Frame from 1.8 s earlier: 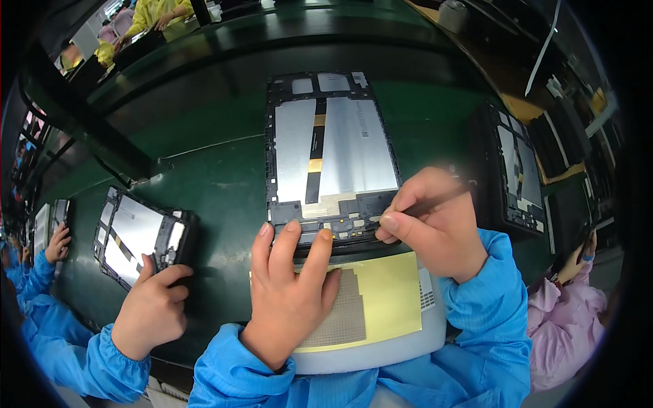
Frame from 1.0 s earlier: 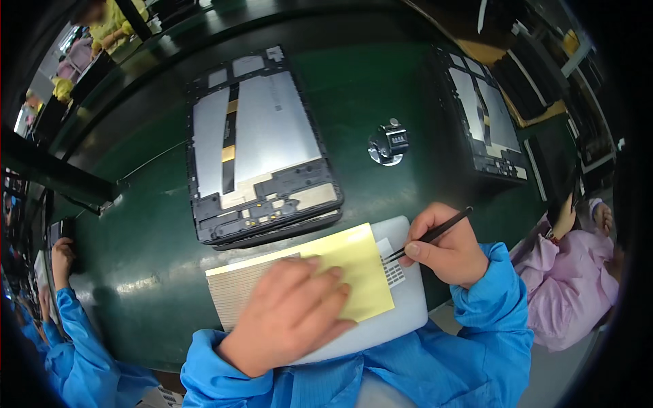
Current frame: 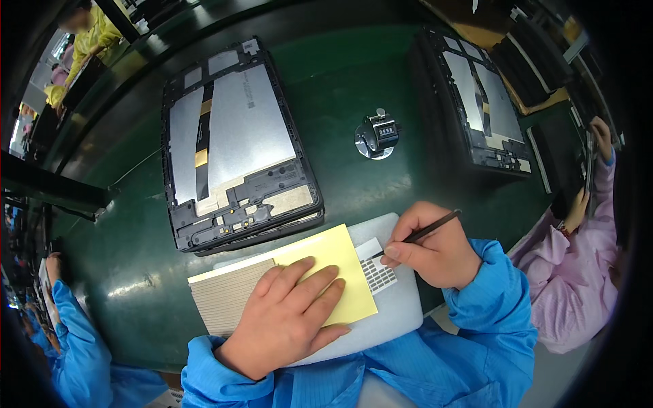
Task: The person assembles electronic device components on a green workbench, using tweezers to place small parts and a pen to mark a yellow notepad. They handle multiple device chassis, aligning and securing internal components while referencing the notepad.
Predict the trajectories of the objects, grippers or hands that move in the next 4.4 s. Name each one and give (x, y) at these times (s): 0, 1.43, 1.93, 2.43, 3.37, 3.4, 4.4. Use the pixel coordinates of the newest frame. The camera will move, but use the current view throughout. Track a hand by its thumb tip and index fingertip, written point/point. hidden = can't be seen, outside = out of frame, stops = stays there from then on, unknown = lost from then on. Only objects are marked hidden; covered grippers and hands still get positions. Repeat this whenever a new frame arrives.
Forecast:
black tweezers: (416, 235) (313, 172) (311, 170) (314, 175) (362, 142) (362, 145) (369, 290)
black tablet chassis with silver plate: (233, 141) (233, 141) (233, 141) (233, 141) (229, 135) (232, 133) (117, 286)
left hand: (342, 330)/(337, 287) (265, 258)/(249, 227) (267, 263)/(251, 230) unknown
right hand: (389, 254)/(397, 244) (272, 199)/(289, 183) (271, 197)/(288, 186) (275, 201)/(290, 188) (340, 145)/(336, 131) (328, 156)/(326, 139) (331, 313)/(294, 281)

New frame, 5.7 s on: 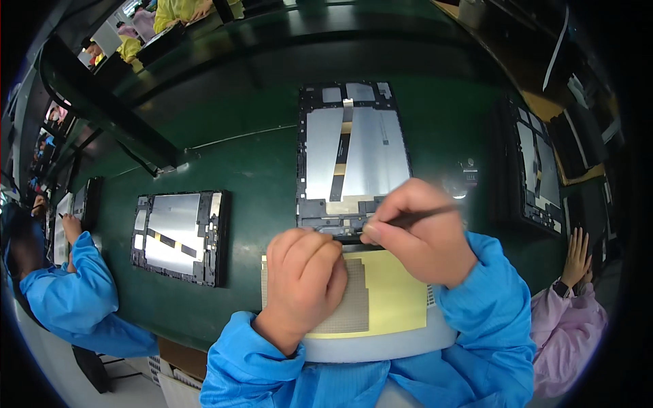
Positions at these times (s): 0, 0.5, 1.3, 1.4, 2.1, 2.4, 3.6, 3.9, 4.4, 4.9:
black tweezers: (406, 219) (399, 220) (434, 251) (438, 229) (427, 223) (452, 233) (473, 264) (451, 229) (412, 228) (463, 194)
left hand: (334, 265)/(339, 247) (335, 264)/(338, 234) (332, 263)/(343, 234) (333, 264)/(343, 235) (337, 262)/(350, 231) (335, 260)/(349, 230) (403, 332)/(414, 298) (364, 283)/(368, 263) (352, 267)/(353, 243) (332, 246)/(313, 210)
right hand: (375, 237)/(386, 227) (365, 232)/(375, 223) (402, 264)/(413, 254) (405, 237)/(416, 228) (396, 232)/(406, 224) (421, 241)/(433, 232) (455, 270)/(461, 265) (417, 238)/(428, 230) (377, 238)/(388, 229) (430, 191)/(434, 188)

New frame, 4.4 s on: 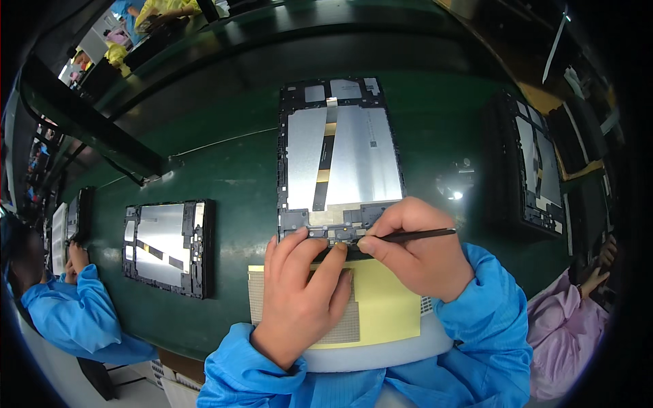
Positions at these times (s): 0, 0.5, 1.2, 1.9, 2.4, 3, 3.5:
black tweezers: (403, 237) (459, 198) (403, 272) (403, 276) (406, 271) (403, 283) (396, 289)
left hand: (341, 275)/(341, 251) (320, 254)/(297, 219) (332, 270)/(325, 230) unknown
right hand: (366, 248)/(377, 238) (422, 195)/(427, 191) (377, 277)/(373, 263) (386, 284)/(373, 267) (381, 278)/(373, 266) (388, 282)/(374, 269) (383, 287)/(371, 272)

